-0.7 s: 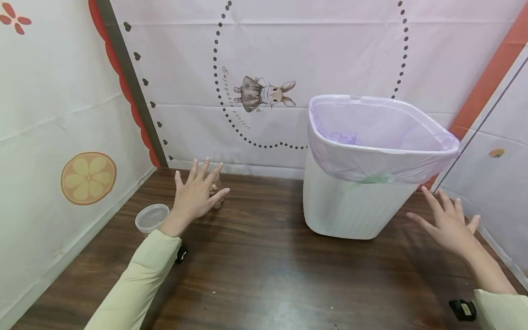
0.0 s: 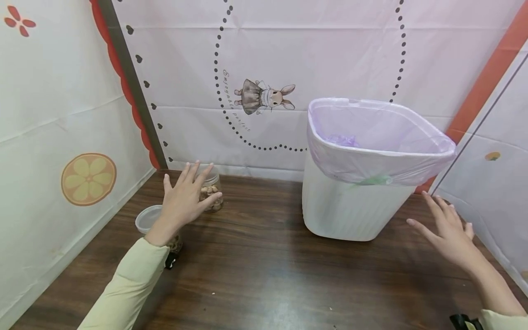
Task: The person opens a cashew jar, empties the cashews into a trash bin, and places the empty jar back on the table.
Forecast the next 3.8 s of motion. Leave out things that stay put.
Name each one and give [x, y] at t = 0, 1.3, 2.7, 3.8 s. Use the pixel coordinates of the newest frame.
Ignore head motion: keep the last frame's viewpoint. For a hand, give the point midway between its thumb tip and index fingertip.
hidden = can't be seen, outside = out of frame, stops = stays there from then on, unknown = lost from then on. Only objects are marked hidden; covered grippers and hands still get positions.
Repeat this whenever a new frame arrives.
left hand: [214, 179] [179, 186] [145, 204] [141, 216]
right hand: [417, 205] [394, 222] [311, 217] [259, 204]

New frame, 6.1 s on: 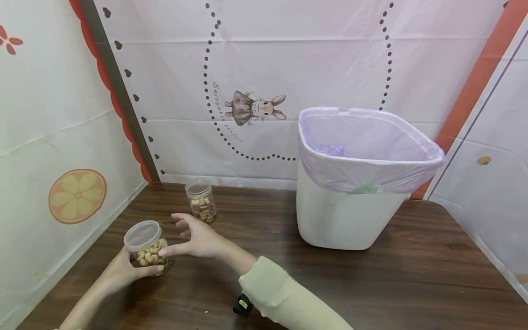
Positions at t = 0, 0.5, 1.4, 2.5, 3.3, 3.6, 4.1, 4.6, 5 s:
clear plastic cashew jar: [151, 251] [151, 252] [153, 254] [156, 252] [158, 246] [160, 243] [164, 242] stops
clear plastic jar lid: [142, 235] [142, 236] [148, 237] [156, 231] [167, 227] [173, 226] [178, 226] [182, 225] [183, 225]
left hand: [149, 256] [150, 259] [151, 257] [151, 255] [158, 251] [160, 250] [163, 246] stops
right hand: [163, 233] [156, 235] [148, 240] [155, 234] [165, 228] [169, 227] stops

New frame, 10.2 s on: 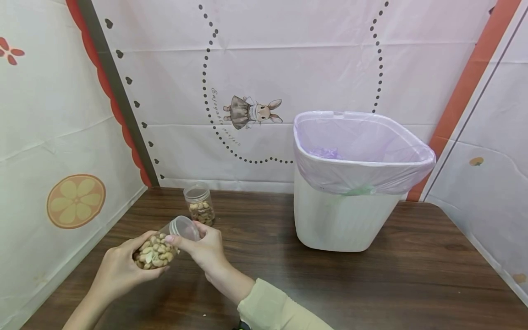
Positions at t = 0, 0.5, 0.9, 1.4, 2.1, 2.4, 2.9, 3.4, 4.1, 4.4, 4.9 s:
right hand: [176, 230] [181, 227] [180, 230] [179, 232] [179, 234] [178, 235] [179, 234] [185, 231] stops

